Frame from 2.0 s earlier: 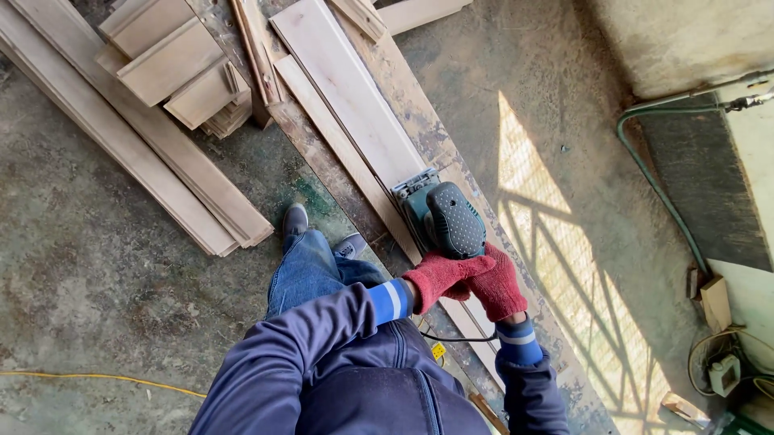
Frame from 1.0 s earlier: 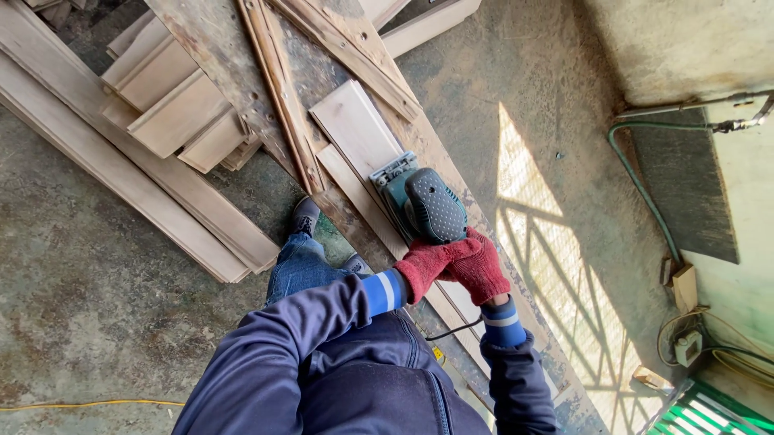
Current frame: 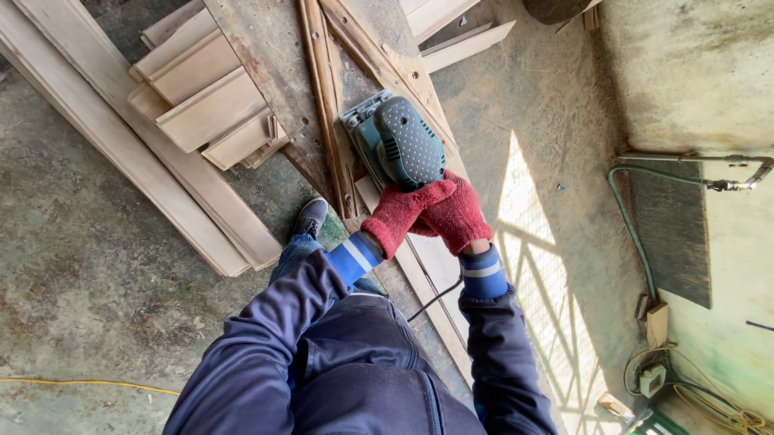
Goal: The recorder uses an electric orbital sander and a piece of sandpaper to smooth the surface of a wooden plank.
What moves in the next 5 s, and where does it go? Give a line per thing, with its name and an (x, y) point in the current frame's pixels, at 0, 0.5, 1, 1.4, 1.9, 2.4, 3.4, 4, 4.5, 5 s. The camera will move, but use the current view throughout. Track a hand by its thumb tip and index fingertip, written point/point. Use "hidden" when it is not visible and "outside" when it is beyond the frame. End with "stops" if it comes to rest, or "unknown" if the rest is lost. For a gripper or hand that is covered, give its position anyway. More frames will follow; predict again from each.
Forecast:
teal electric orbital sander: (398, 143) (428, 183) (466, 271) (503, 335) (525, 365) (501, 306) (488, 272) (524, 354) (503, 307) (450, 196)
left hand: (452, 185)/(433, 187) (475, 227)/(451, 221) (499, 316)/(473, 305) (537, 388)/(506, 376) outside/(526, 420) (530, 354)/(508, 347) (515, 313)/(494, 302) (546, 411)/(518, 397) (532, 368)/(502, 350) (489, 249)/(464, 242)
right hand: (421, 192)/(423, 185) (441, 234)/(446, 225) (468, 321)/(475, 316) (503, 372)/(501, 375) (513, 400)/(513, 399) (500, 349)/(500, 348) (497, 315)/(492, 313) (507, 379)/(507, 376) (487, 349)/(494, 346) (447, 252)/(456, 242)

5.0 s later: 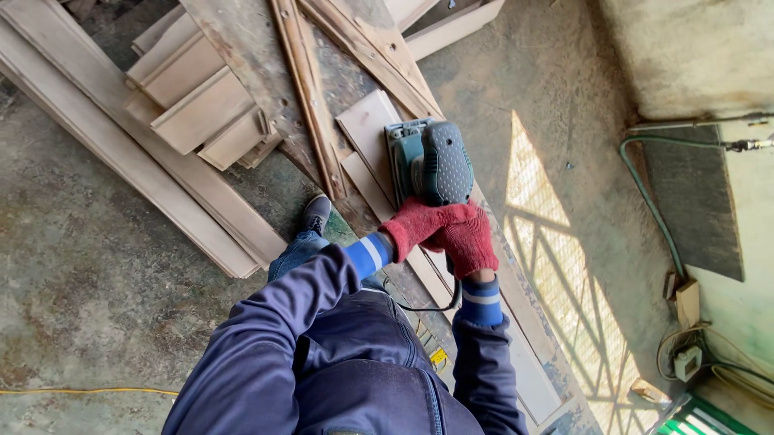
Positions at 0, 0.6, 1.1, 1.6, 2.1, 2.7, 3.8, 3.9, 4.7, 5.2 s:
teal electric orbital sander: (433, 163) (368, 107) (411, 115) (389, 153) (458, 208) (527, 320) (523, 309) (525, 309) (570, 407) (583, 426)
left hand: (473, 210)/(452, 210) (426, 152)/(399, 162) (455, 160)/(436, 167) (444, 192)/(417, 192) (499, 264)/(470, 248) (548, 376)/(520, 358) (549, 364)/(518, 345) (558, 365)/(521, 346) outside (477, 337)/(481, 323)
right hand: (436, 221)/(446, 212) (395, 151)/(399, 150) (417, 160)/(421, 158) (415, 197)/(414, 189) (477, 254)/(469, 246) (523, 354)/(518, 350) (537, 354)/(524, 343) (540, 356)/(527, 342) outside outside

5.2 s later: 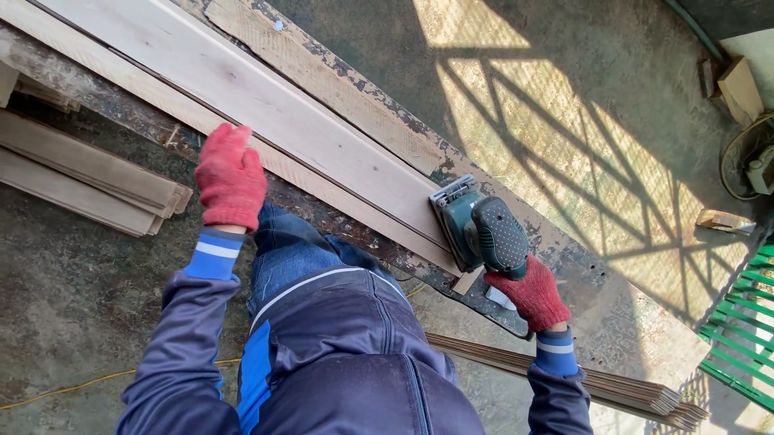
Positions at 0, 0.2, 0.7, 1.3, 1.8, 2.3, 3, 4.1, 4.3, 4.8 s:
teal electric orbital sander: (484, 231) (454, 216) (355, 183) (453, 217) (519, 248) (462, 222) (291, 117) (223, 63) (307, 124) (442, 227)
left hand: (257, 153)/(253, 131) (264, 159)/(256, 143) (251, 171)/(246, 130) (257, 177)/(251, 126) (258, 175)/(251, 126) (253, 171)/(250, 126) (198, 159)/(197, 122) (164, 123)/(127, 71) (217, 142)/(185, 84) (225, 146)/(192, 88)
right hand: (480, 272)/(502, 276) (456, 258)/(478, 254) (367, 237)/(391, 218) (452, 264)/(476, 258) (506, 286)/(521, 296) (456, 264)/(479, 264) (280, 166)/(319, 162) (205, 114)/(262, 116) (289, 168)/(331, 175) (420, 264)/(440, 275)

